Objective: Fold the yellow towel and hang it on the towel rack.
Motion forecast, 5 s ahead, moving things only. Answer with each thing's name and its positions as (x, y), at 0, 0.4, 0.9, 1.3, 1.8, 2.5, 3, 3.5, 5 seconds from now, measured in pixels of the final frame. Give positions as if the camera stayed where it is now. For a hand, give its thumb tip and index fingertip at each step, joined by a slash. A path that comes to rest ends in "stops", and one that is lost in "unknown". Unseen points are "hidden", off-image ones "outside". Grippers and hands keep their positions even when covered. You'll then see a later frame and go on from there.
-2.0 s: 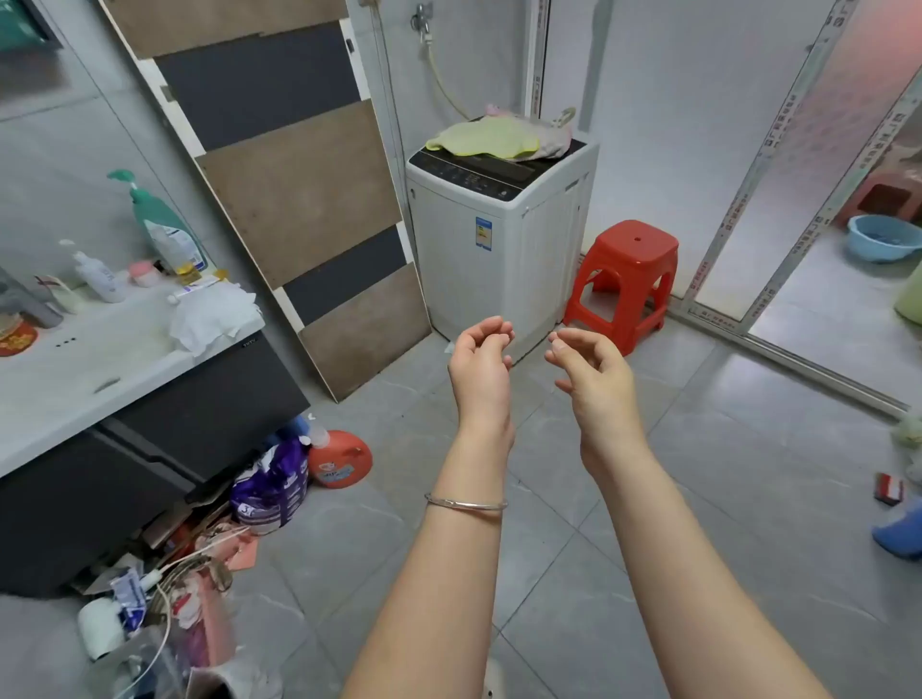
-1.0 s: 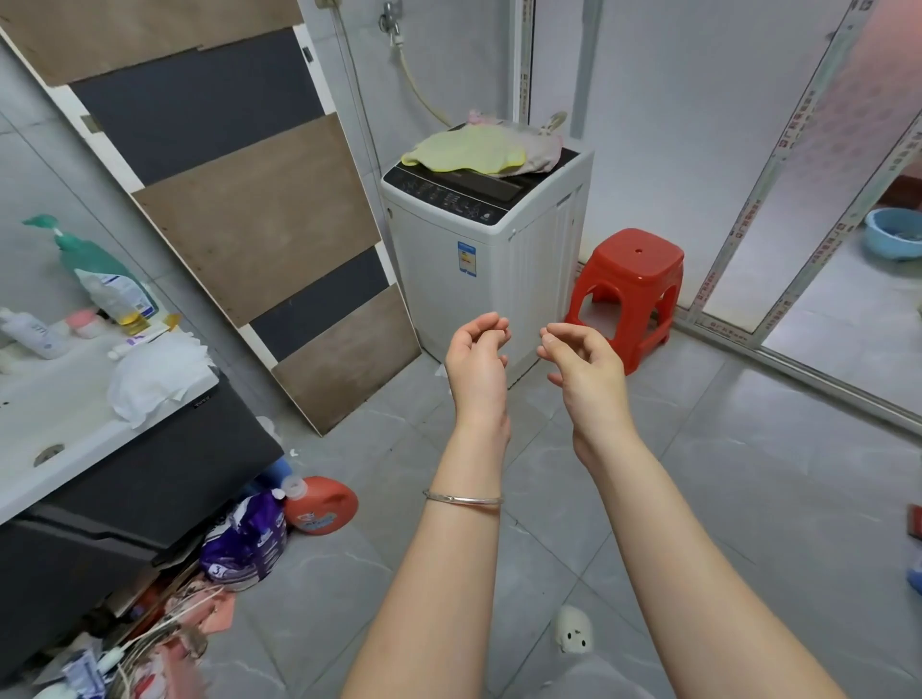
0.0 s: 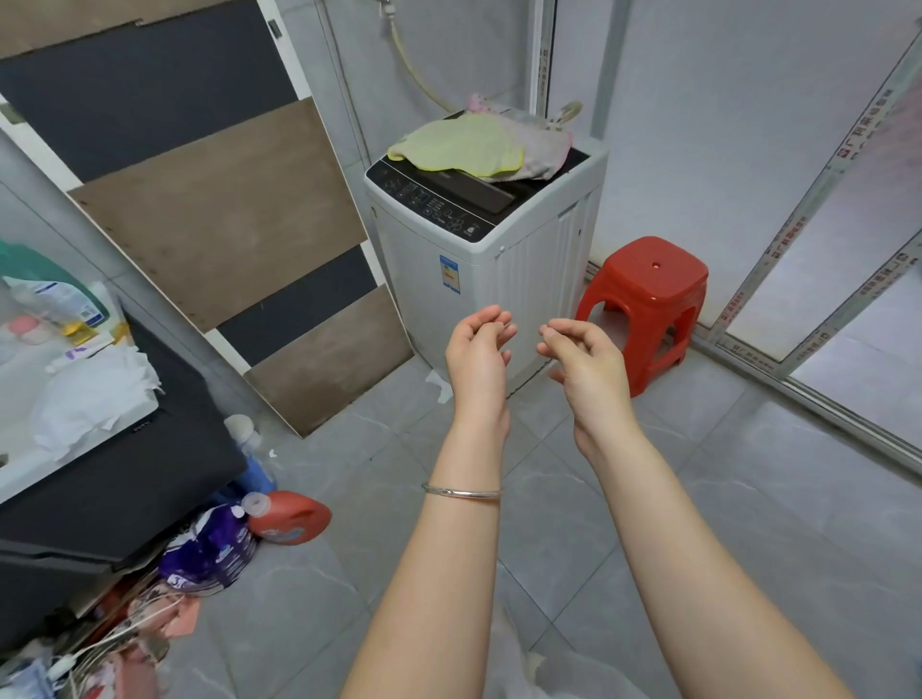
left hand: (496, 327)/(504, 309) (452, 248)/(457, 233) (423, 203)/(426, 188) (443, 188)/(447, 175) (488, 143)/(493, 126) (513, 124)/(516, 110) (475, 106)/(478, 92) (447, 113)/(450, 99) (471, 146)/(468, 145)
right hand: (544, 329)/(545, 321) (493, 252)/(494, 246) (452, 204)/(454, 200) (470, 190)/(472, 186) (517, 136)/(516, 130) (541, 124)/(539, 117) (507, 107)/(507, 100) (483, 113)/(484, 109) (534, 154)/(529, 149)

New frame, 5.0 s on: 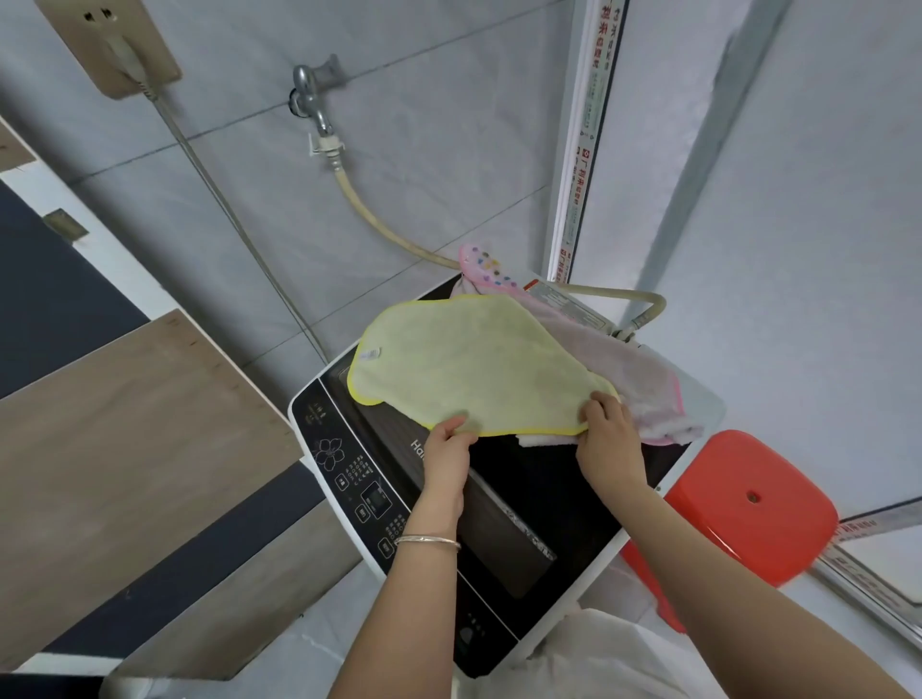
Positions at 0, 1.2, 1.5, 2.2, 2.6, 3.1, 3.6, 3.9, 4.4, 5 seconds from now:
yellow towel: (473, 366) (478, 345) (462, 354) (432, 446) (428, 484) (447, 475) (453, 470) (463, 465) stops
left hand: (473, 440)/(468, 418) (412, 385)/(397, 371) (381, 398)/(362, 383) (312, 466)/(300, 450) (307, 480)/(295, 459) (382, 461)/(363, 430) (397, 464)/(367, 434) (396, 464)/(365, 434) (375, 470)/(364, 432) (348, 422)/(351, 418)
right hand: (596, 451)/(586, 435) (623, 382)/(608, 362) (606, 376)/(594, 377) (565, 491)/(566, 513) (532, 518)/(559, 559) (531, 470)/(535, 468) (584, 454)/(578, 458) (629, 459)/(623, 456) (538, 483)/(573, 469) (602, 467)/(600, 480)

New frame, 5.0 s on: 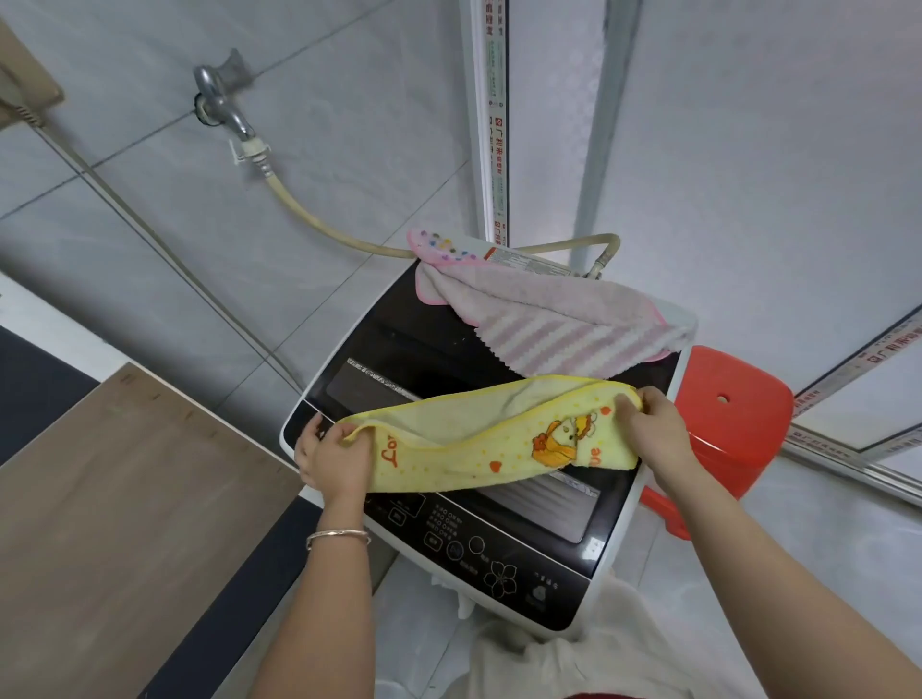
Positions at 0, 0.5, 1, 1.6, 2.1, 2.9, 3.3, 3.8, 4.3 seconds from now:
left hand: (360, 428)/(359, 424) (341, 410)/(335, 414) (336, 407)/(336, 413) (470, 422)/(454, 395) (472, 433)/(445, 393) (465, 434)/(440, 395) (466, 435)/(439, 395) (467, 439)/(435, 406) (461, 442)/(440, 405)
right hand: (619, 394)/(621, 406) (641, 381)/(646, 389) (641, 364)/(647, 382) (583, 385)/(614, 359) (629, 360)/(636, 368) (636, 458)/(651, 456) (633, 430)/(645, 434) (649, 399)/(648, 417) (646, 385)/(648, 404)

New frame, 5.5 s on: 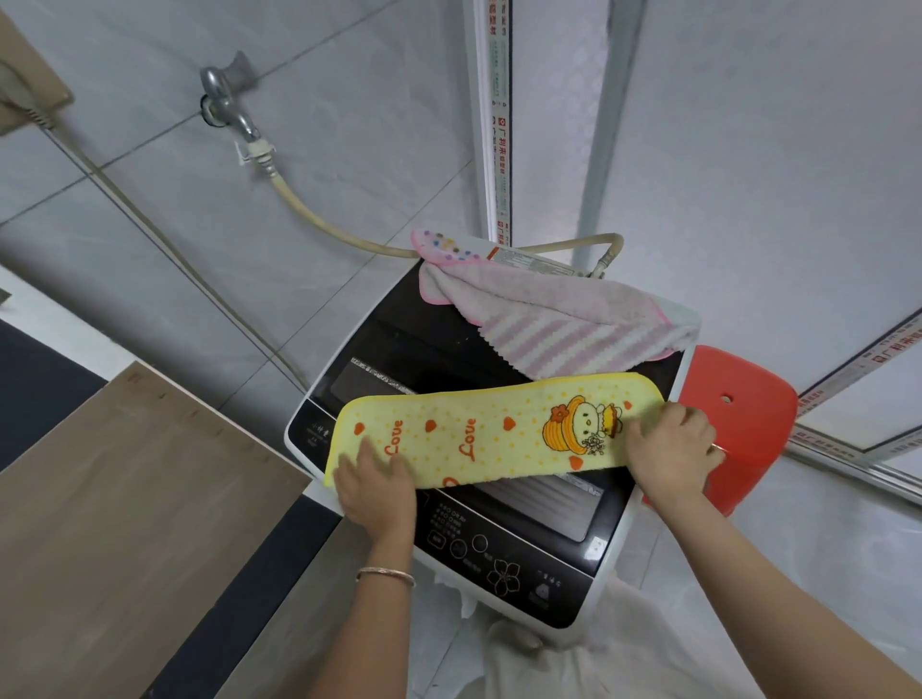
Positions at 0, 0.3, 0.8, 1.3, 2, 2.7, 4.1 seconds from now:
yellow towel: (493, 431) (495, 432) (493, 434) (491, 433) (486, 416) (494, 438) (510, 445)
left hand: (399, 455)/(367, 440) (364, 463)/(319, 453) (337, 487)/(337, 448) (345, 476)/(345, 456) (327, 429)/(334, 430) (340, 454)/(345, 457) (497, 466)/(474, 421)
right hand: (636, 426)/(672, 420) (639, 426)/(675, 420) (654, 420)/(673, 395) (650, 431)/(624, 408) (658, 376)/(656, 388) (658, 382)/(662, 396) (654, 388)/(668, 393)

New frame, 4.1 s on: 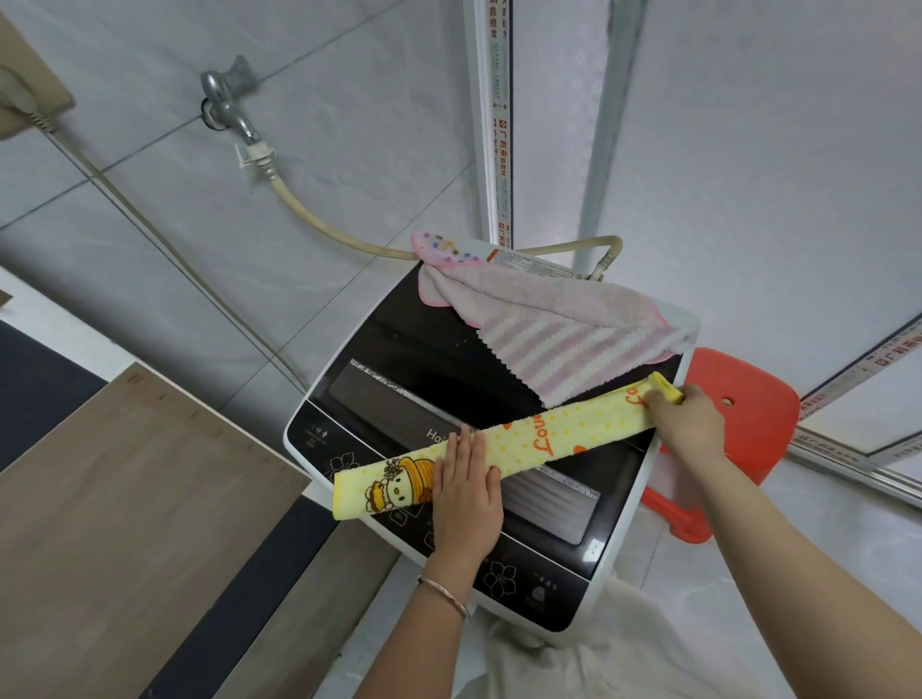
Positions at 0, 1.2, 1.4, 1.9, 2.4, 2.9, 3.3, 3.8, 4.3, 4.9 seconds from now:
yellow towel: (507, 447) (480, 436) (474, 444) (465, 439) (460, 453) (459, 466) (464, 479) (471, 486) stops
left hand: (493, 468)/(472, 423) (469, 428)/(476, 422) (479, 410)/(487, 414) (456, 415)/(463, 423) (419, 446)/(419, 439) (415, 471)/(407, 467) (429, 509)/(408, 508) (433, 517)/(400, 527) (435, 515)/(415, 521) (497, 474)/(481, 429)
right hand: (651, 391)/(666, 396) (525, 441)/(531, 405) (537, 442)/(527, 419) (514, 470)/(520, 430) (544, 466)/(541, 431) (530, 452)/(547, 408) (535, 450)/(540, 406) (532, 475)/(507, 443) (512, 462)/(529, 410) (476, 453)/(449, 386)

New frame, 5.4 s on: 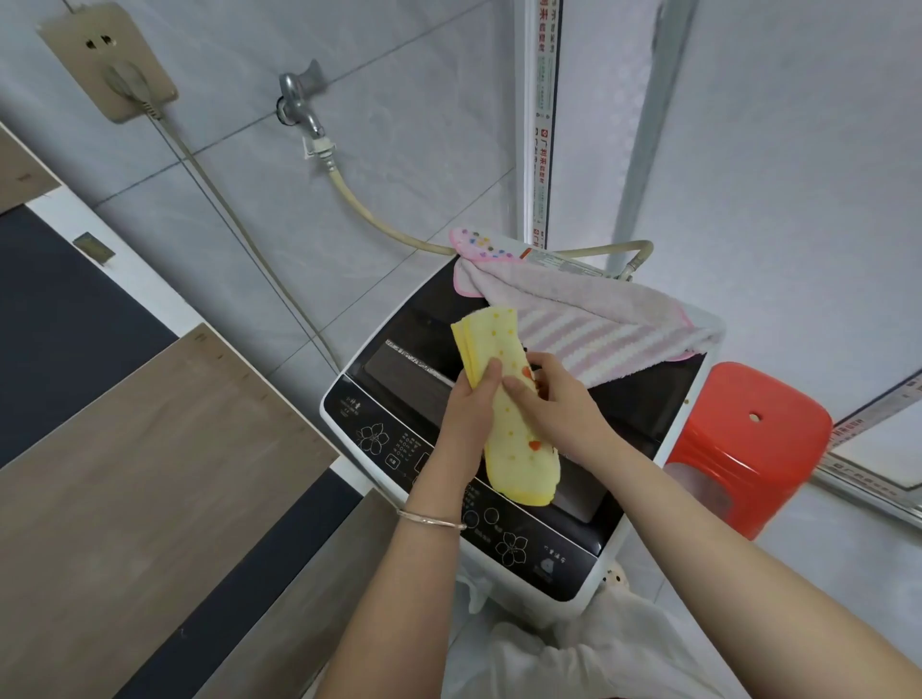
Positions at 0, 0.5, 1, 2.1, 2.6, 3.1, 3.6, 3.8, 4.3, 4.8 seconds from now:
yellow towel: (507, 405) (556, 411) (659, 438) outside hidden hidden hidden hidden hidden hidden
left hand: (497, 358)/(497, 356) (542, 385)/(514, 348) (644, 413)/(667, 391) outside unknown
right hand: (505, 370)/(515, 353) (572, 367)/(581, 343) (679, 402)/(694, 375) outside unknown

